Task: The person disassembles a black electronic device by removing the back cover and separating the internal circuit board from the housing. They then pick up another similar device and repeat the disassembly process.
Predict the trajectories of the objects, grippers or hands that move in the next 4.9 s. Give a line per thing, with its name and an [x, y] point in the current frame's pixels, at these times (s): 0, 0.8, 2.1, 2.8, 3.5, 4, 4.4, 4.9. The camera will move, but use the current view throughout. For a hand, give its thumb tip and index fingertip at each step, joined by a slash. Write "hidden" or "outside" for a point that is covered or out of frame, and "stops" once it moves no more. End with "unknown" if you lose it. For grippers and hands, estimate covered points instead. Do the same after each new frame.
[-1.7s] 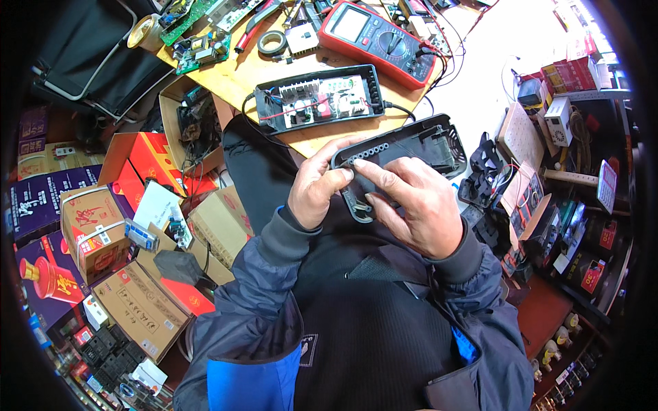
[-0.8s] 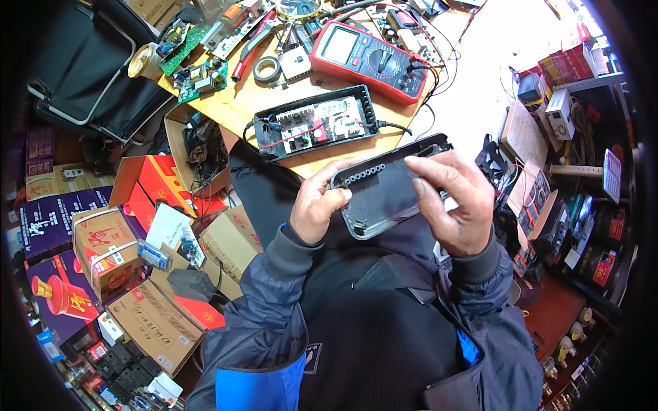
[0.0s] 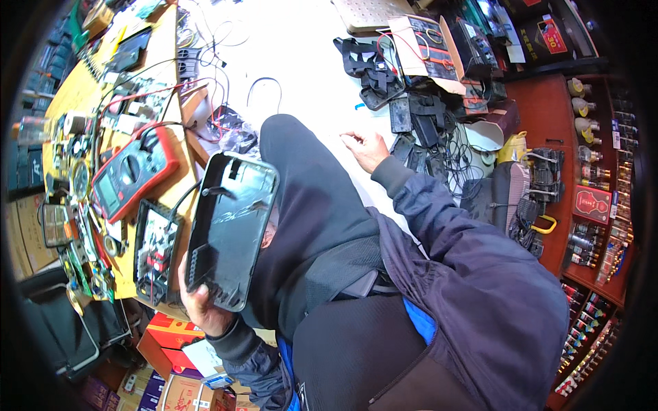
black plastic cover with a row of holes: [231, 231] [208, 255] [193, 257] [198, 232] [240, 235] [229, 262] [204, 282] [214, 268]
spare black plastic cover: [401, 115] hidden [355, 135] [359, 162] [305, 35] [57, 162] [66, 151] [81, 166]
left hand: [198, 289]/[190, 252] [186, 313]/[180, 281] [177, 314]/[171, 288] [176, 290]/[178, 271] [219, 288]/[204, 250] [218, 314]/[202, 272] [205, 338]/[185, 294] [203, 320]/[189, 284]
right hand: [344, 139]/[341, 135] [362, 125]/[361, 123] [354, 159]/[358, 150] [367, 170]/[371, 169] [370, 98]/[381, 71] [123, 108]/[94, 114] [95, 119]/[79, 121] [103, 129]/[78, 123]

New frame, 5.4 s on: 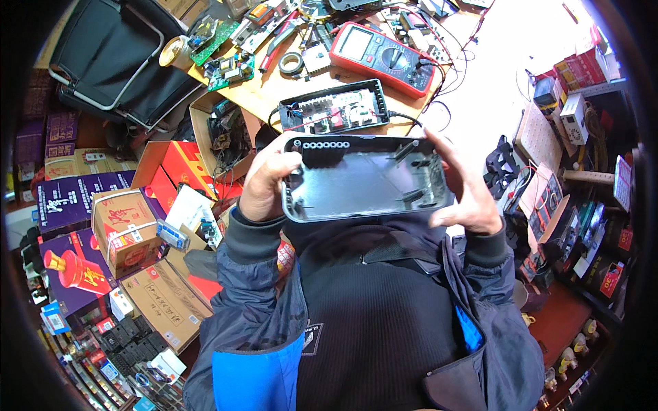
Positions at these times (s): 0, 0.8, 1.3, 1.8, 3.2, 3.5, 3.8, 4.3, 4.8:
black plastic cover with a row of holes: [365, 179] [274, 155] [269, 111] [309, 73] [309, 78] [286, 64] [232, 82] [220, 135] [227, 143]
left hand: [289, 156]/[314, 134] [262, 204]/[297, 134] [246, 142]/[264, 112] [287, 74]/[299, 64] [289, 76]/[300, 64] [250, 53]/[264, 52] [185, 87]/[242, 72] [173, 152]/[244, 120] [181, 158]/[249, 125]
right hand: [431, 224]/[428, 131] [339, 248]/[344, 157] [359, 214]/[364, 152] [367, 217]/[372, 157] [367, 218]/[370, 162] [370, 209]/[374, 159] [389, 162]/[392, 133] [382, 123]/[382, 110] [382, 120]/[380, 114]

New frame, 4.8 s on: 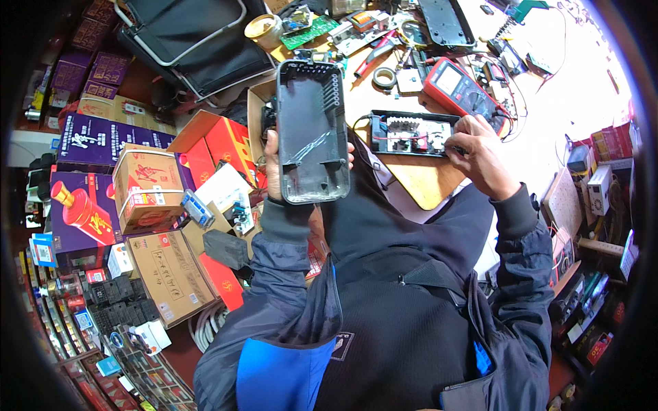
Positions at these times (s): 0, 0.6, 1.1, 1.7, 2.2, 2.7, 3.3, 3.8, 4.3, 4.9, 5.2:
black plastic cover with a row of holes: [313, 132] [316, 136] [324, 126] [342, 84] [391, 103] [405, 116] stops
black plastic bottom housing: [415, 135] [419, 136] [425, 141] [430, 159] [447, 192] [443, 203] [432, 194] [431, 188] stops
circuit board with heat sinks: [418, 136] [423, 137] [429, 142] [434, 160] [451, 193] [446, 204] [437, 195] [434, 189] [431, 189] stops
left hand: [255, 132]/[333, 122] [260, 136]/[331, 124] [278, 127]/[337, 117] [303, 74]/[348, 77] [367, 119]/[377, 99] [401, 147]/[383, 139] [394, 211]/[391, 164] [391, 214]/[387, 169] [406, 211]/[392, 163] [405, 206]/[407, 164] [410, 206]/[415, 163]
right hand: [454, 154]/[454, 148] [457, 150]/[456, 143] [464, 158]/[462, 148] [464, 182]/[466, 172] [478, 215]/[481, 206] [474, 224]/[476, 214] [464, 216]/[466, 205] [459, 211]/[462, 201] stops

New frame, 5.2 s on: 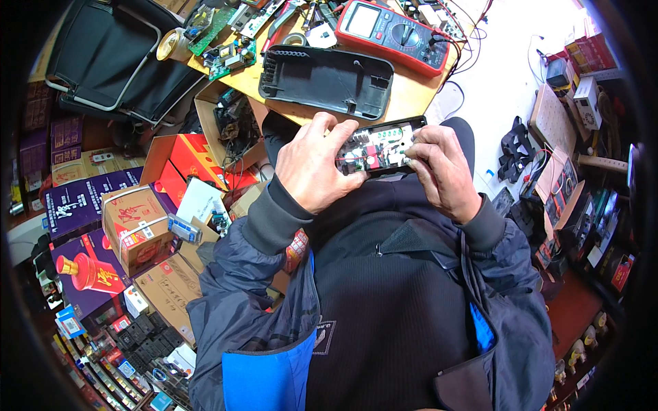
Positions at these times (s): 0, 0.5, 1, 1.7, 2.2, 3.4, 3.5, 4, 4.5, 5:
black plastic bottom housing: [378, 148] [381, 147] [380, 148] [383, 145] [388, 134] [534, 40] [521, 17] outside outside outside
circuit board with heat sinks: [372, 150] [368, 150] [364, 152] [365, 149] [365, 175] [365, 183] [364, 183] [367, 178] [382, 138] [385, 142]
left hand: [360, 173]/[352, 124] [366, 175]/[358, 128] [349, 176]/[346, 133] [351, 175]/[347, 132] [346, 201]/[349, 158] [346, 210]/[339, 166] [345, 209]/[338, 167] [353, 205]/[343, 165] [363, 172]/[353, 121] [375, 179]/[360, 127]
right hand: [413, 163]/[413, 152] [410, 166]/[408, 152] [415, 175]/[424, 136] [421, 176]/[431, 140] [418, 156]/[412, 147] [538, 84]/[529, 78] [526, 53]/[518, 50] outside [470, 98]/[461, 71] [443, 190]/[408, 102]

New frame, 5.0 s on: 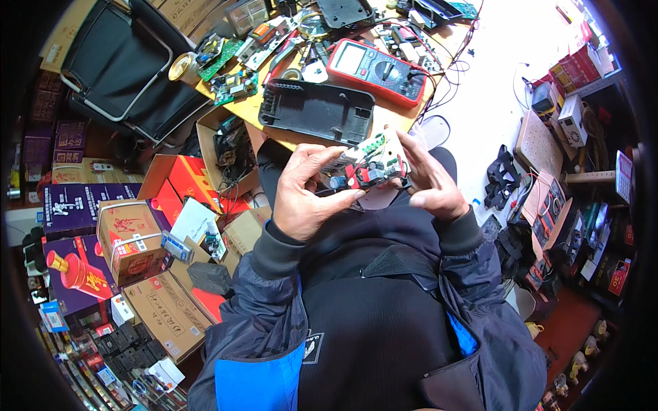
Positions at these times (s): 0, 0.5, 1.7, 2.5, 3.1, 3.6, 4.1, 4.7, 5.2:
circuit board with heat sinks: [365, 164] [383, 170] [401, 172] [398, 181] [407, 181] [406, 182] [411, 194] [413, 181] [424, 175]
small black cooling fan: hidden [341, 197] [340, 211] [321, 143] [321, 175] [319, 175] [312, 168] [337, 170] [342, 161]
left hand: [357, 198]/[344, 151] [372, 211]/[351, 152] [350, 205]/[357, 184] [304, 123]/[321, 106] [349, 170]/[350, 163] [343, 170]/[347, 160] [338, 162]/[344, 147] [353, 177]/[352, 148] [335, 177]/[331, 145]
right hand: [416, 203]/[388, 131] [386, 201]/[385, 140] [403, 204]/[412, 138] [402, 206]/[400, 145] [417, 210]/[404, 143] [416, 208]/[402, 147] [428, 215]/[400, 154] [427, 191]/[413, 152] [439, 180]/[421, 144]

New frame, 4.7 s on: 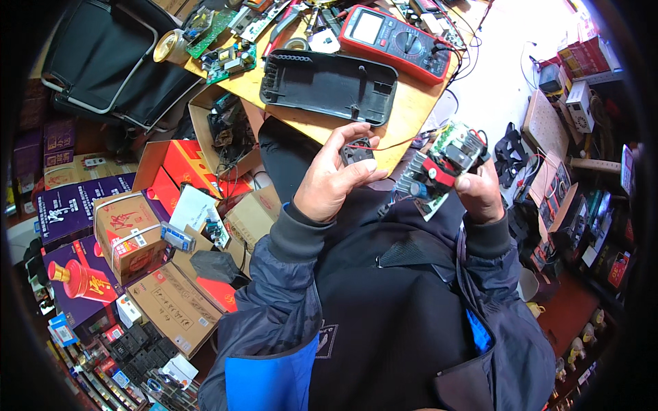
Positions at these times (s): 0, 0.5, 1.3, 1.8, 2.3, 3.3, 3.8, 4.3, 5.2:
black plastic cover with a row of holes: [329, 87] [329, 87] [322, 88] [239, 153] [316, 258] [366, 192] [369, 192] [370, 183] [330, 149]
circuit board with heat sinks: [440, 167] [451, 161] [440, 170] [445, 144] [428, 74] [441, 168] [430, 171] [414, 171] [470, 177]
small black cooling fan: [358, 155] [363, 146] [365, 154] [365, 154] [391, 106] [386, 107] [386, 107] [386, 107] [375, 132]
left hand: [374, 163]/[369, 128] [354, 161]/[346, 124] [264, 76]/[259, 71] [166, 114]/[188, 102] [279, 204]/[302, 194] [368, 157]/[382, 126] [371, 155]/[382, 127] [374, 185]/[365, 130] [292, 129]/[335, 111]
right hand: [458, 181]/[438, 135] [470, 170]/[446, 126] [455, 188]/[437, 139] [460, 153]/[435, 119] [457, 58]/[428, 49] [460, 170]/[431, 136] [441, 178]/[423, 142] [420, 196]/[416, 138] [483, 214]/[447, 133]

